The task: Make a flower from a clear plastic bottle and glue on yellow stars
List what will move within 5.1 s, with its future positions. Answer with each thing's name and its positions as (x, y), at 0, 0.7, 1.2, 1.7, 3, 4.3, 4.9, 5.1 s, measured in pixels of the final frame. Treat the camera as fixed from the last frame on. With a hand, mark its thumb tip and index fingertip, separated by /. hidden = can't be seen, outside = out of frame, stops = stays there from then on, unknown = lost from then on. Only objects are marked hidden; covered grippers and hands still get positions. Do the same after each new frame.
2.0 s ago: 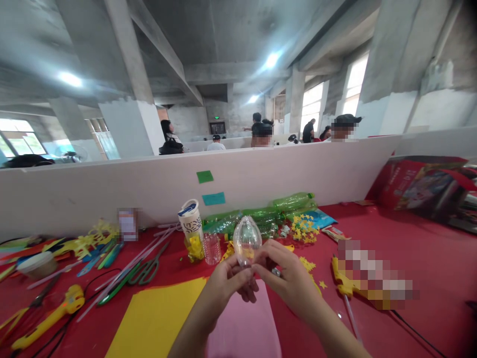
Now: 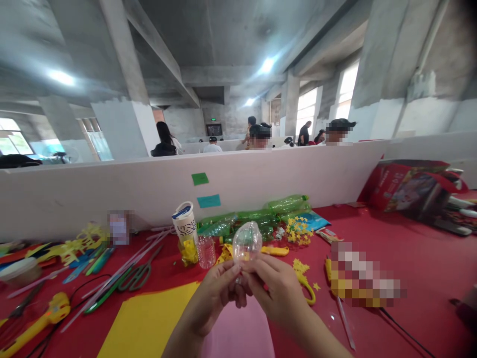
left hand: (241, 265)/(245, 278) (242, 269)/(246, 256) (240, 269)/(246, 257) (245, 267)/(248, 262) (248, 271)/(246, 270) (250, 269)/(250, 267) stops
right hand: (249, 271)/(243, 279) (246, 276)/(239, 277) (255, 268)/(247, 271) (254, 265)/(246, 265) (251, 270)/(250, 280) (258, 263)/(250, 260) (254, 266)/(245, 252) (255, 266)/(246, 248)

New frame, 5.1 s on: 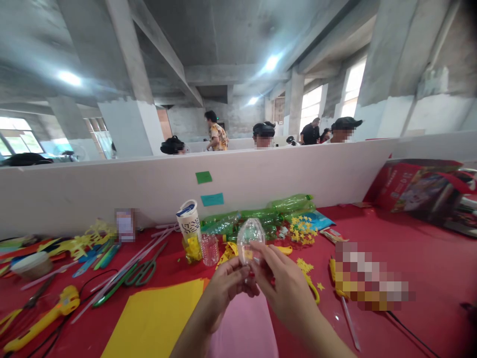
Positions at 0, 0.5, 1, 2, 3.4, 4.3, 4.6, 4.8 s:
left hand: (251, 265)/(256, 265) (253, 267)/(256, 272) (258, 271)/(257, 271) (259, 267)/(263, 261) (242, 259)/(244, 259) (250, 266)/(253, 267) (252, 266)/(255, 263) (255, 266)/(257, 260)
right hand: (259, 264)/(250, 246) (257, 264)/(252, 249) (264, 263)/(258, 256) (268, 259)/(258, 253) (256, 278)/(246, 282) (270, 263)/(258, 261) (268, 260)/(255, 255) (267, 258)/(257, 254)

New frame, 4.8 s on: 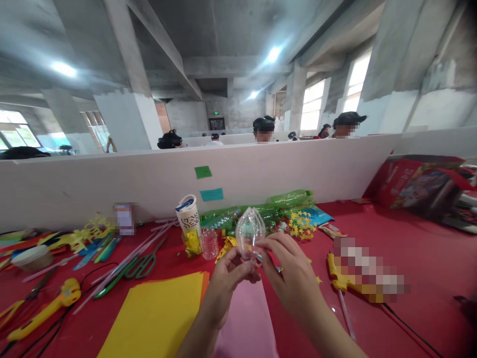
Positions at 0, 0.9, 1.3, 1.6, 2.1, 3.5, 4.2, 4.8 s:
left hand: (254, 260)/(255, 255) (254, 264)/(257, 262) (254, 264)/(257, 263) (256, 264)/(260, 260) (259, 264)/(262, 259) (259, 263)/(262, 258) (242, 253)/(245, 254) (249, 259)/(250, 251)
right hand: (266, 252)/(256, 248) (260, 255)/(256, 246) (262, 251)/(263, 256) (264, 250)/(264, 257) (264, 249)/(265, 258) (267, 251)/(258, 245) (258, 267)/(248, 273) (270, 266)/(259, 267)

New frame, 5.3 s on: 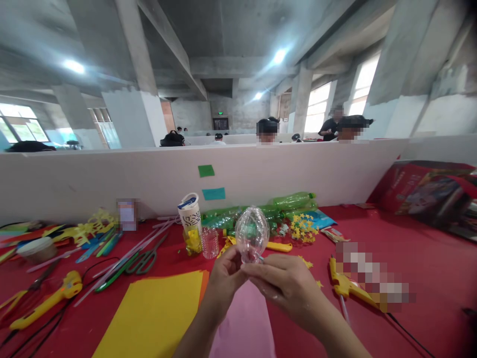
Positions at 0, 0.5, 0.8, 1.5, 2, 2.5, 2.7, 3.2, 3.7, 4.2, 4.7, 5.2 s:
left hand: (255, 266)/(253, 250) (253, 265)/(255, 249) (251, 261)/(255, 251) (254, 261)/(259, 256) (254, 262)/(261, 262) (247, 257)/(250, 256) (245, 257)/(248, 255) (243, 254)/(247, 255) (248, 262)/(252, 255) (252, 262)/(256, 254) (256, 263)/(258, 251) (244, 257)/(250, 256)
right hand: (256, 278)/(241, 270) (251, 277)/(240, 270) (255, 278)/(241, 257) (267, 257)/(257, 251) (266, 256)/(259, 249) (263, 265)/(255, 271) (260, 273)/(247, 277) (255, 268)/(246, 275) (259, 276)/(245, 272) (267, 261)/(253, 250) (264, 258)/(256, 245) (262, 270)/(253, 281)

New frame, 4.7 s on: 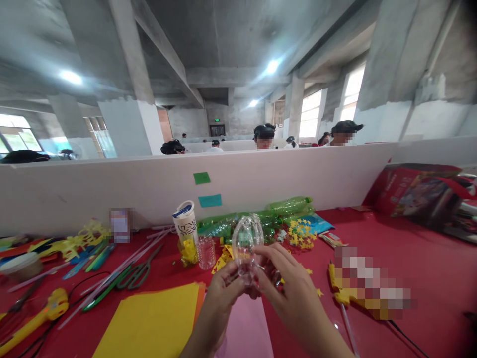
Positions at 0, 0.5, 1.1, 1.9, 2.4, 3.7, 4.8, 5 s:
clear plastic bottle flower: (247, 241) (241, 239) (240, 238) (245, 239) (250, 242) (239, 237) (252, 228) (253, 234)
left hand: (252, 273)/(254, 260) (240, 267)/(245, 266) (240, 267)/(244, 265) (246, 269)/(250, 260) (253, 273)/(255, 264) (238, 266)/(245, 262) (250, 256)/(258, 254) (248, 261)/(257, 263)
right hand: (260, 268)/(252, 254) (257, 282)/(248, 294) (253, 285)/(242, 291) (261, 267)/(249, 257) (260, 263)/(260, 263) (252, 285)/(244, 289) (267, 257)/(255, 246) (266, 258)/(253, 248)

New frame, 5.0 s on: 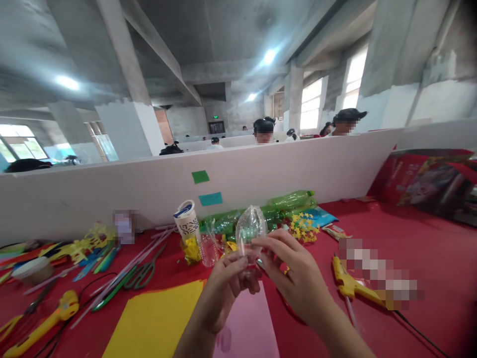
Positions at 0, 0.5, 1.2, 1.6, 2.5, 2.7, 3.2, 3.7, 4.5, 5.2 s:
clear plastic bottle flower: (251, 232) (251, 235) (252, 238) (243, 232) (246, 233) (242, 233) (245, 235) (250, 235) (254, 235) (242, 234)
left hand: (248, 259)/(257, 261) (247, 264)/(256, 262) (248, 264)/(256, 271) (241, 260)/(247, 260) (243, 262)/(249, 260) (243, 265)/(248, 258) (242, 266)/(248, 267) (247, 269)/(255, 263) (249, 268)/(254, 270) (240, 258)/(243, 259)
right hand: (265, 256)/(251, 247) (263, 256)/(252, 249) (258, 262)/(253, 261) (255, 270)/(246, 275) (256, 270)/(248, 274) (253, 279)/(238, 277) (262, 263)/(247, 250) (261, 259)/(253, 251) (263, 260)/(254, 250) (258, 261)/(248, 260)

